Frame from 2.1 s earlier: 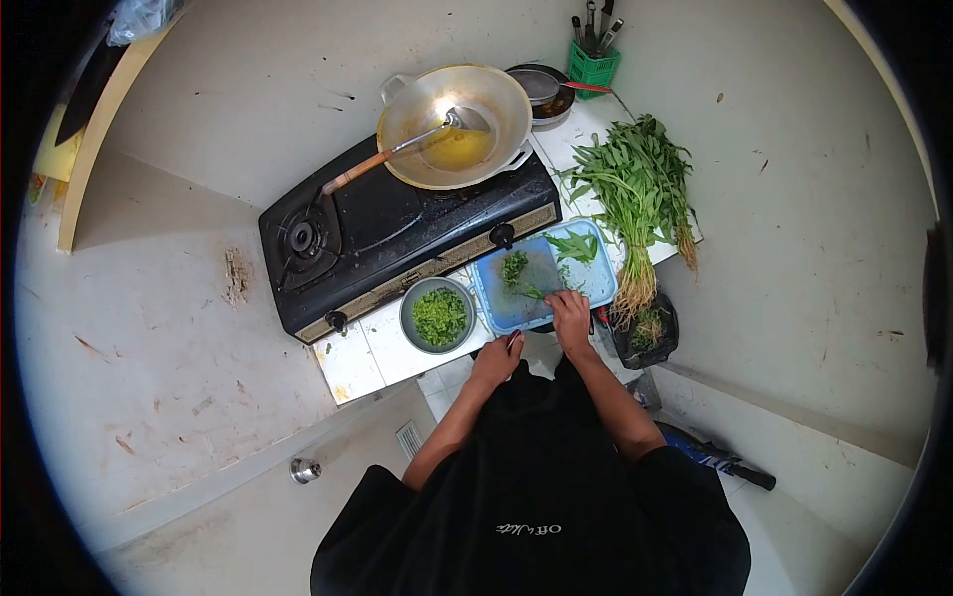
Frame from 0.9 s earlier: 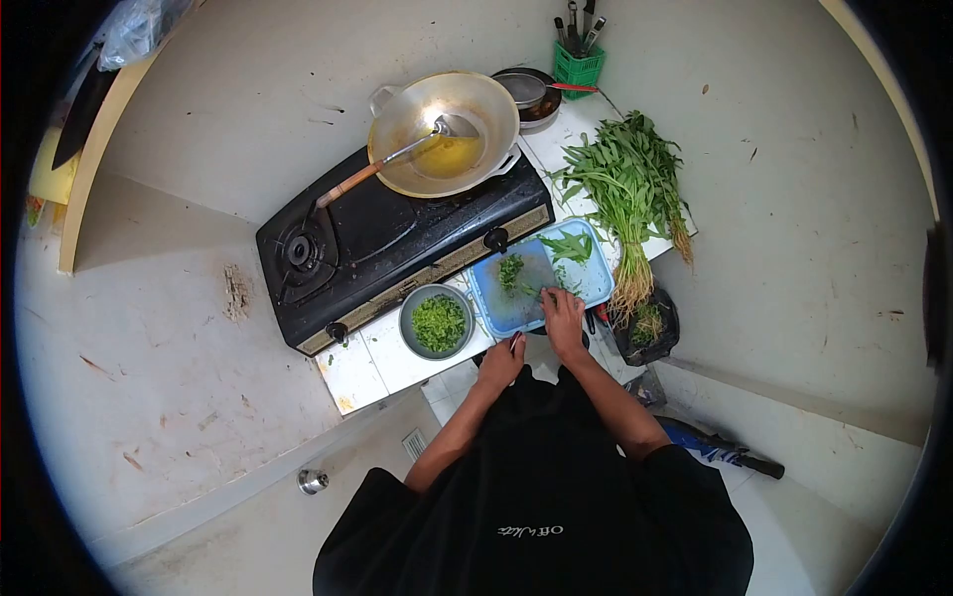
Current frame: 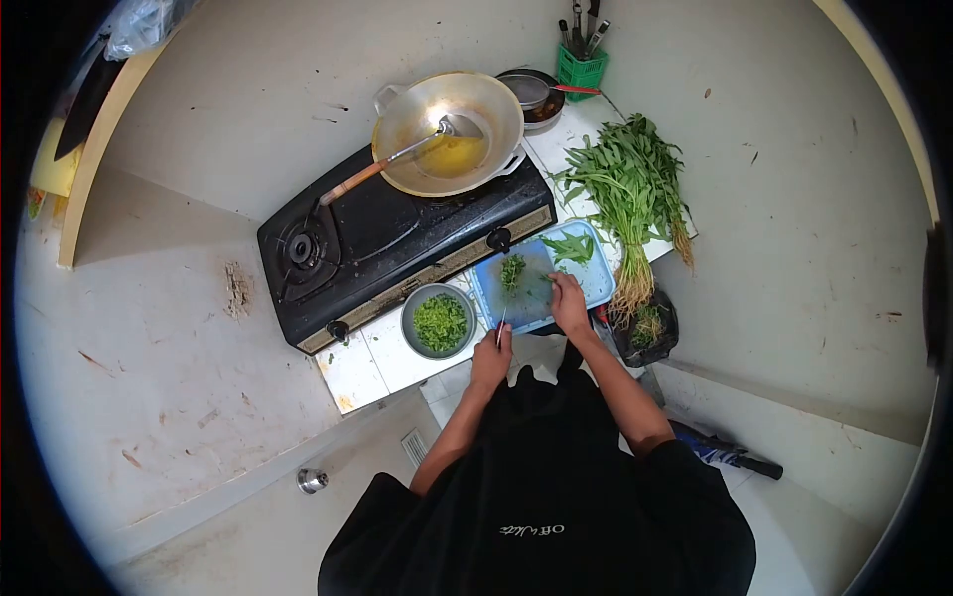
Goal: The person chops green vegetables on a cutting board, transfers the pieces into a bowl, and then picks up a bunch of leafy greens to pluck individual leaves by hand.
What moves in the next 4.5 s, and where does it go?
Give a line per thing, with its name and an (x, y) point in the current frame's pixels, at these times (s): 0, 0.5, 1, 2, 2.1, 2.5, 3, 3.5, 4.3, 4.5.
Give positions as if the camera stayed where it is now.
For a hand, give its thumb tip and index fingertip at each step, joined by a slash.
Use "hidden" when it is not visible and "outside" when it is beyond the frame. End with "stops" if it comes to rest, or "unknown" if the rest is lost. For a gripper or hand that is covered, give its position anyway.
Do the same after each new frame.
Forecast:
small kitchen knife: (503, 317) (502, 317) (504, 316) (510, 320) (514, 317) (523, 309) (527, 303) (522, 305) (531, 298) (524, 306)
left hand: (508, 324)/(502, 335) (507, 322)/(500, 334) (507, 322)/(499, 335) (513, 322)/(505, 333) (517, 321)/(509, 332) stops

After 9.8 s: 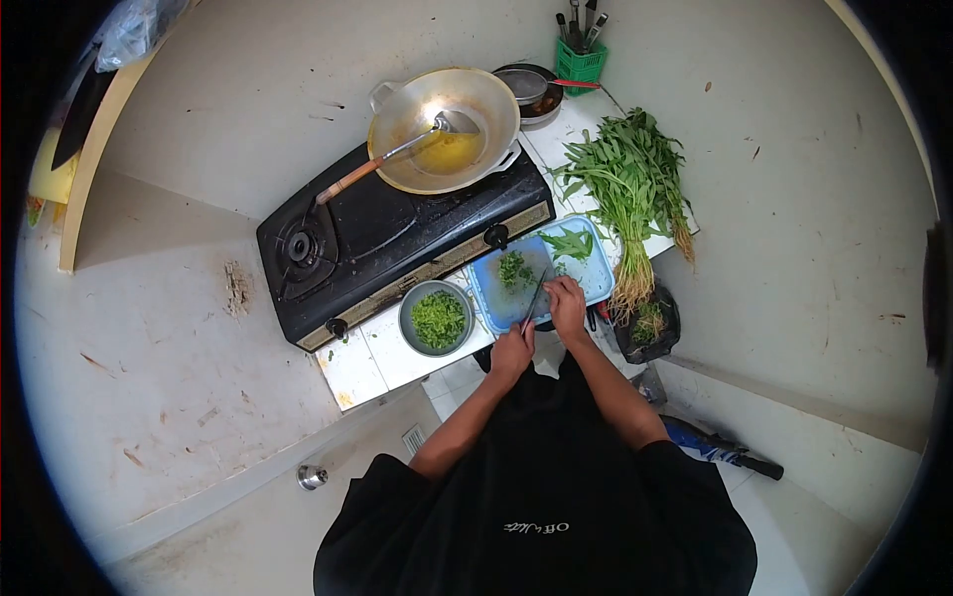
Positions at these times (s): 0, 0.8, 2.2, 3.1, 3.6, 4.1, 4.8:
right hand: (552, 285)/(546, 281) (550, 285)/(547, 281) (551, 294)/(548, 285) (550, 297)/(548, 284) (551, 299)/(548, 284) (555, 287)/(553, 274) (557, 288)/(563, 266)

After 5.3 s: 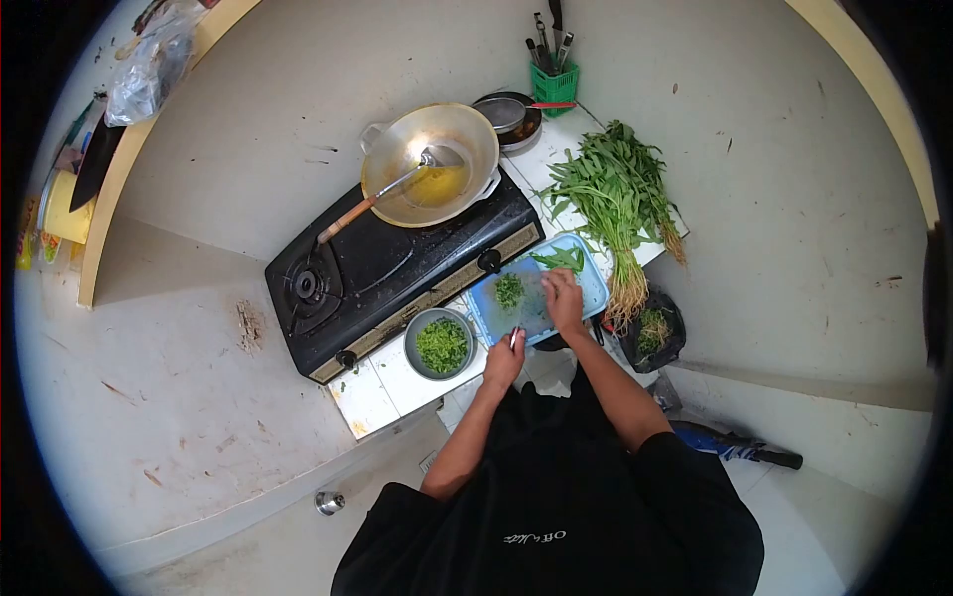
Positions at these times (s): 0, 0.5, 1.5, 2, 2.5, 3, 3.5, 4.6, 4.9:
small kitchen knife: (518, 320) (508, 324) (507, 323) (507, 323) (504, 321) (512, 319) (510, 326) (501, 339) (507, 334)
long green leaves: (561, 259) (559, 260) (533, 302) stops
right hand: (546, 280)/(546, 271) (569, 257)/(569, 247) (566, 260)/(571, 248) (569, 258)/(570, 245) (569, 253)/(572, 236) (562, 274)/(564, 265) (533, 301)/(531, 284) (576, 257)/(571, 244) (584, 258)/(577, 244)

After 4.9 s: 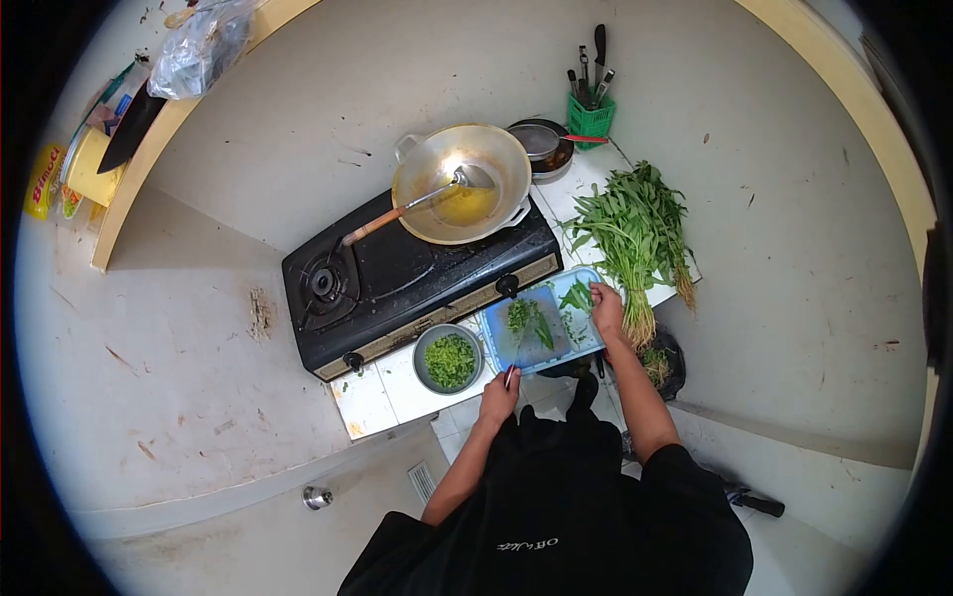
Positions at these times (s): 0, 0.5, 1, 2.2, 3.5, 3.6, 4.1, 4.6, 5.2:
right hand: (598, 293)/(593, 279) (593, 303)/(589, 287) (592, 304)/(595, 294) (542, 339)/(549, 324) (546, 337)/(544, 320) (547, 337)/(547, 315) (546, 335)/(554, 315) (544, 335)/(544, 330) (543, 340)/(539, 333)

